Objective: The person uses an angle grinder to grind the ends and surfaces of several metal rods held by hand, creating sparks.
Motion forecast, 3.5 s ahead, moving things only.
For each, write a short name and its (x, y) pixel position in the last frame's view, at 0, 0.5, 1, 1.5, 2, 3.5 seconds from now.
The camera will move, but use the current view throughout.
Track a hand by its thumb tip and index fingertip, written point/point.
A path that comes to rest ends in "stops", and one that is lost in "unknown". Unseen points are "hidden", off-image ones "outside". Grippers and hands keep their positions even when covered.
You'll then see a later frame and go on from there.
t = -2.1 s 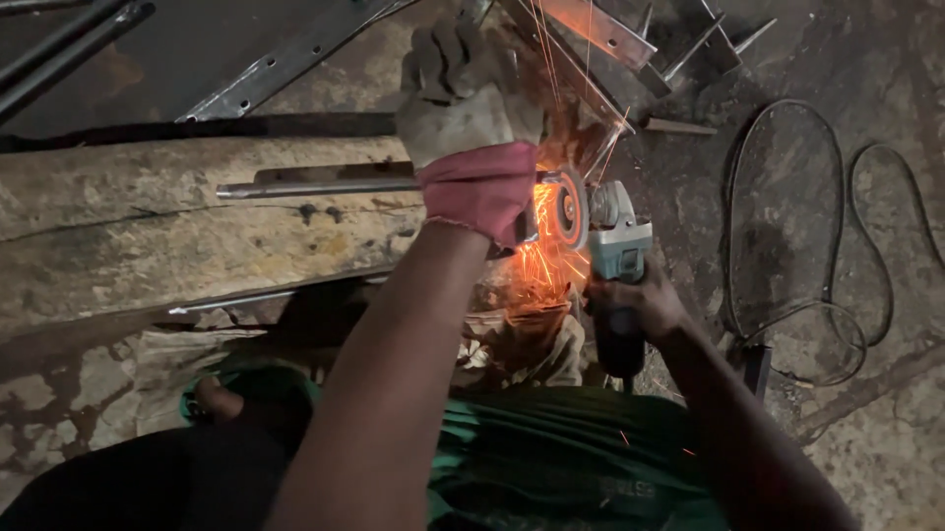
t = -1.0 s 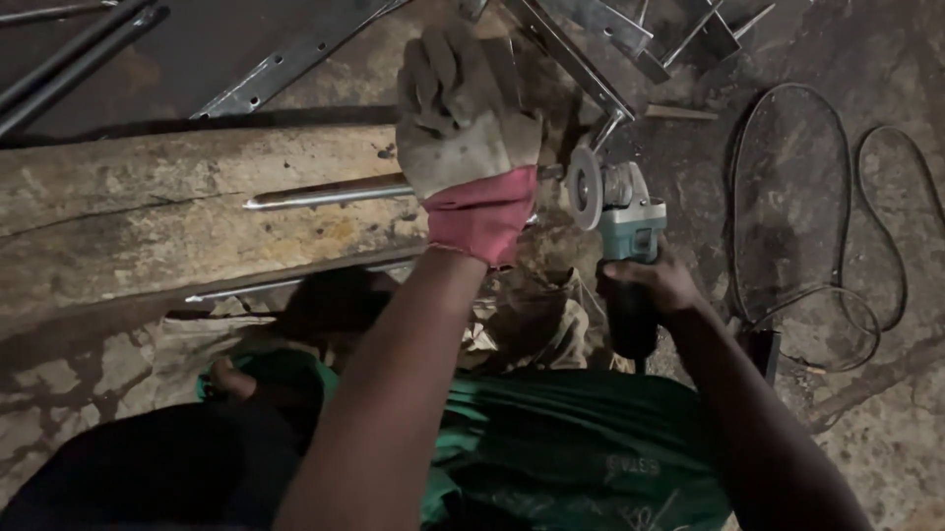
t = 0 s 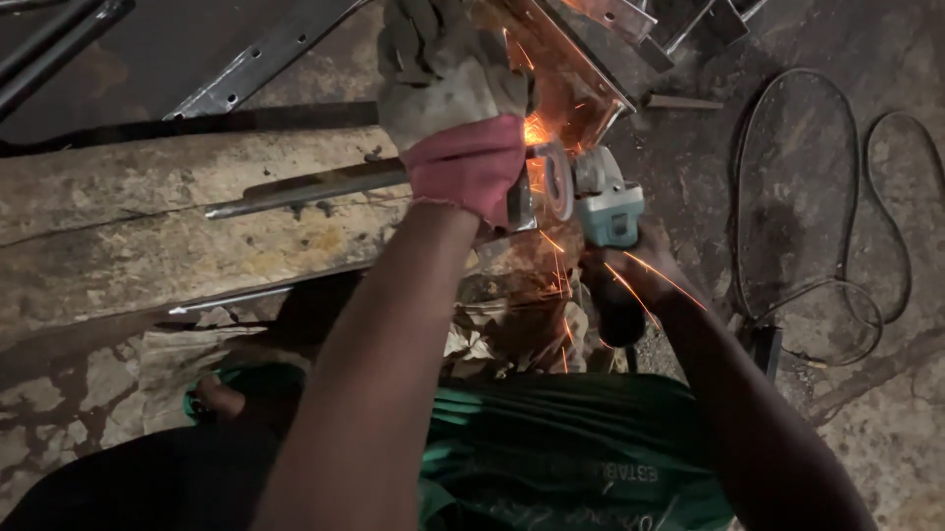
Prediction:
left hand: (436, 68)/(442, 86) (431, 84)/(477, 43) (425, 70)/(431, 109) (418, 67)/(433, 92) (397, 57)/(435, 35) (424, 76)/(411, 69)
right hand: (590, 256)/(593, 235) (607, 258)/(616, 226) (606, 268)/(613, 231) (603, 266)/(602, 235) (603, 262)/(613, 228) (606, 268)/(617, 231)

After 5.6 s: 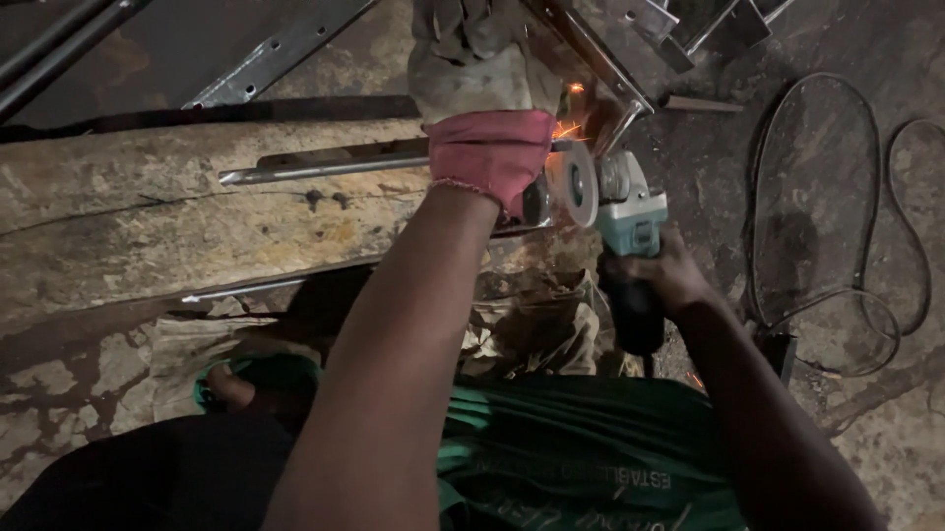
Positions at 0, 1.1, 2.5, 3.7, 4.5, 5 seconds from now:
teal and black angle grinder: (631, 242) (633, 237) (626, 237) (610, 232) (619, 240) (617, 237)
round steel rod: (396, 161) (384, 180) (386, 179) (380, 167) (391, 173) (396, 171)
left hand: (535, 174)/(544, 145) (449, 101)/(463, 115) (435, 97)/(466, 72) (462, 85)/(454, 110) (557, 130)/(578, 129) (524, 170)/(524, 170)
right hand: (620, 268)/(621, 238) (615, 261)/(619, 234) (617, 263)/(620, 226) (595, 256)/(597, 228) (602, 271)/(598, 242) (605, 261)/(604, 235)

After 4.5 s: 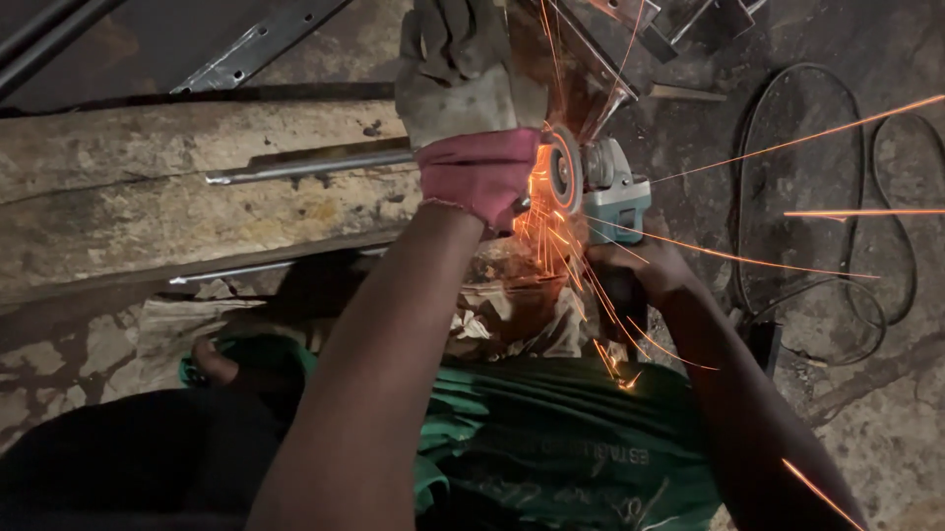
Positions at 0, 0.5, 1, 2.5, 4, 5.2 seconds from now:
teal and black angle grinder: (616, 226) (614, 222) (615, 226) (624, 214) (699, 149) (766, 176)
round steel rod: (381, 159) (388, 159) (376, 159) (382, 143) (365, 201) (412, 192)
left hand: (550, 113)/(572, 112) (518, 156)/(518, 156) (521, 169)/(525, 179) (515, 199)/(530, 162) (447, 184)/(409, 133) (377, 208)/(390, 245)
right hand: (599, 257)/(594, 228) (601, 247)/(600, 222) (596, 252)/(610, 207) (611, 235)/(613, 206) (659, 182)/(674, 148) (730, 203)/(739, 171)

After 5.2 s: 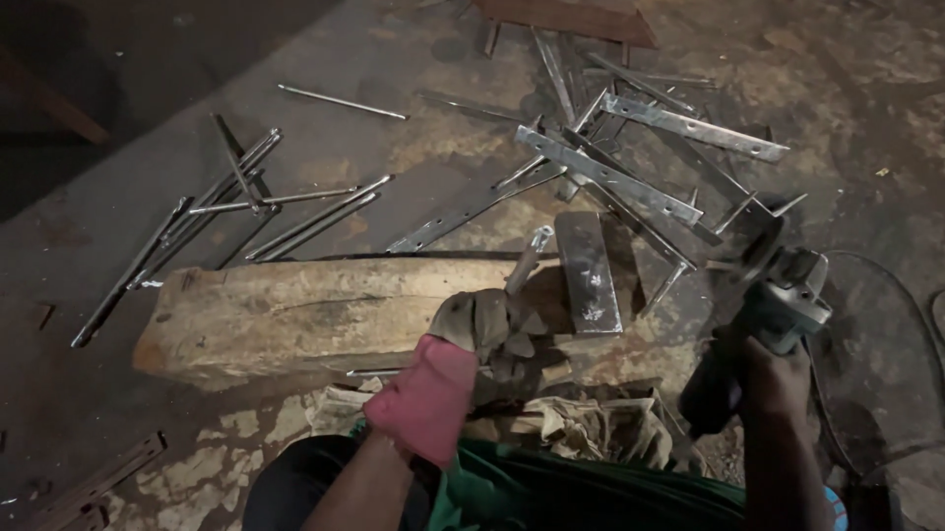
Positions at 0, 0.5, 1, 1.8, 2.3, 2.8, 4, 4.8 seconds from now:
teal and black angle grinder: (765, 320) (755, 319) (758, 320) (739, 302) (678, 329) (657, 336) (651, 334) (640, 328)
round steel rod: (505, 298) (489, 304) (489, 311) (450, 330) (466, 341) (465, 349) (456, 346) (470, 335)
left hand: (483, 306)/(487, 327) (457, 335)/(459, 354) (446, 341)/(444, 361) (459, 290)/(442, 316) (510, 339)/(509, 319) (460, 313)/(459, 300) (489, 335)/(486, 323) (434, 355)/(443, 357)
right hand: (740, 338)/(745, 317) (729, 337)/(732, 318) (732, 341)/(735, 318) (708, 317)/(721, 296) (679, 367)/(692, 325) (651, 374)/(668, 324) (640, 348)/(674, 341) (639, 364)/(663, 332)

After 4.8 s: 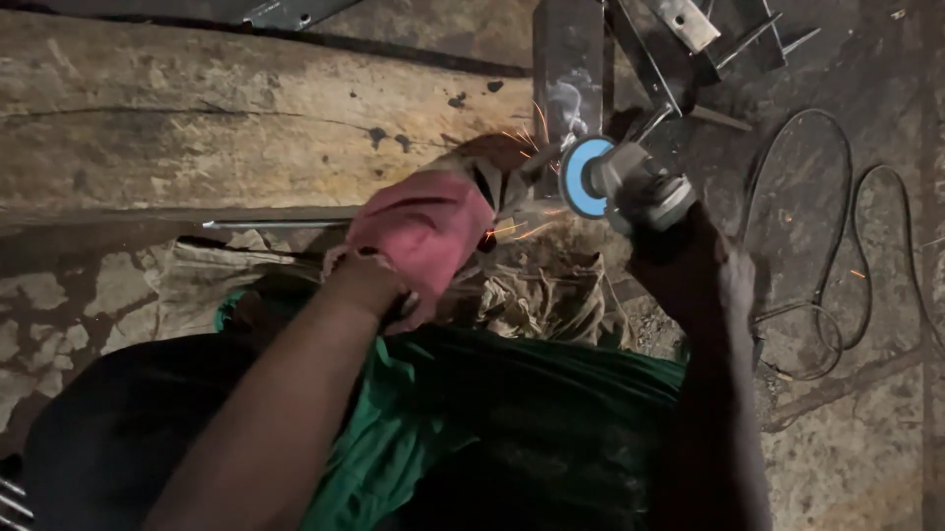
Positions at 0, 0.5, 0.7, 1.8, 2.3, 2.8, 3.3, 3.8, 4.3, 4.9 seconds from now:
teal and black angle grinder: (650, 201) (659, 201) (658, 198) (662, 198) (660, 195) (655, 200) (651, 202) (649, 201) (670, 191) (662, 194)
round steel rod: (450, 209) (431, 191) (391, 200) (417, 191) (417, 199) (431, 205) (443, 203) (441, 219) (427, 188) (447, 204)
left hand: (390, 237)/(404, 239) (414, 159)/(400, 160) (450, 204)/(446, 186) (388, 167)/(349, 181) (415, 190)/(426, 166) (428, 187)/(426, 177) (440, 155)/(406, 157) (409, 184)/(366, 194) (417, 182)/(417, 172) (422, 204)/(423, 228)

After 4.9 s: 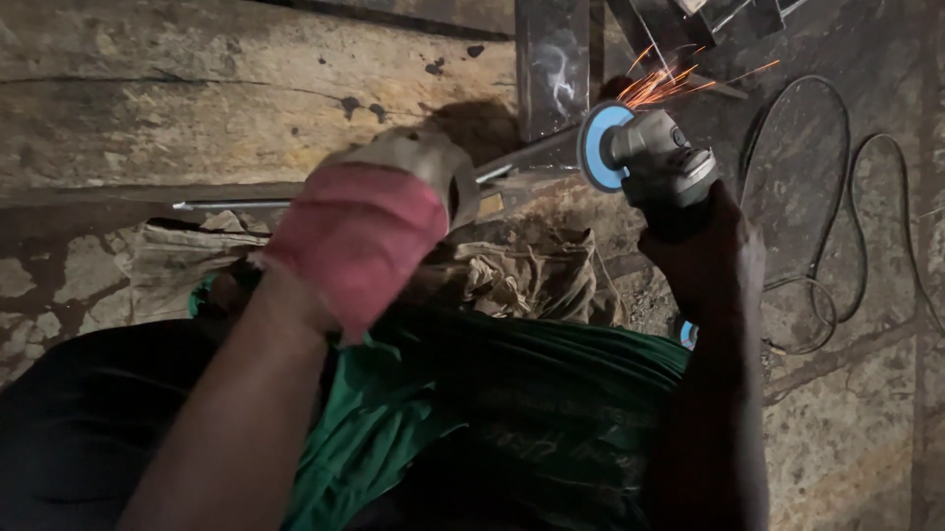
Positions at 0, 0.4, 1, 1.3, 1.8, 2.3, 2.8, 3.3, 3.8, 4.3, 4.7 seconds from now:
teal and black angle grinder: (667, 174) (660, 177) (653, 178) (660, 178) (677, 169) (711, 179) (707, 143) (711, 228) (680, 258) (677, 257) (669, 256)
round steel rod: (428, 192) (431, 204) (430, 200) (415, 185) (409, 182) (493, 191) (463, 180) (479, 183) (470, 173) stops
left hand: (400, 192)/(401, 218) (413, 215)/(390, 210) (351, 161)/(346, 169) (356, 137)/(334, 129) (356, 159)/(339, 169) (435, 198)/(446, 214) (314, 165)/(287, 195) (430, 197)/(426, 171) (446, 183)/(445, 170) (439, 174)/(435, 162) (437, 172)/(429, 167)
right hand: (644, 235)/(687, 195) (643, 240)/(689, 188) (632, 243)/(677, 189) (652, 242)/(695, 204) (652, 237)/(701, 191) (643, 210)/(664, 181) (683, 213)/(689, 208) (711, 237)/(696, 232) (668, 282)/(666, 264) (654, 289)/(653, 260) (650, 288)/(652, 264)

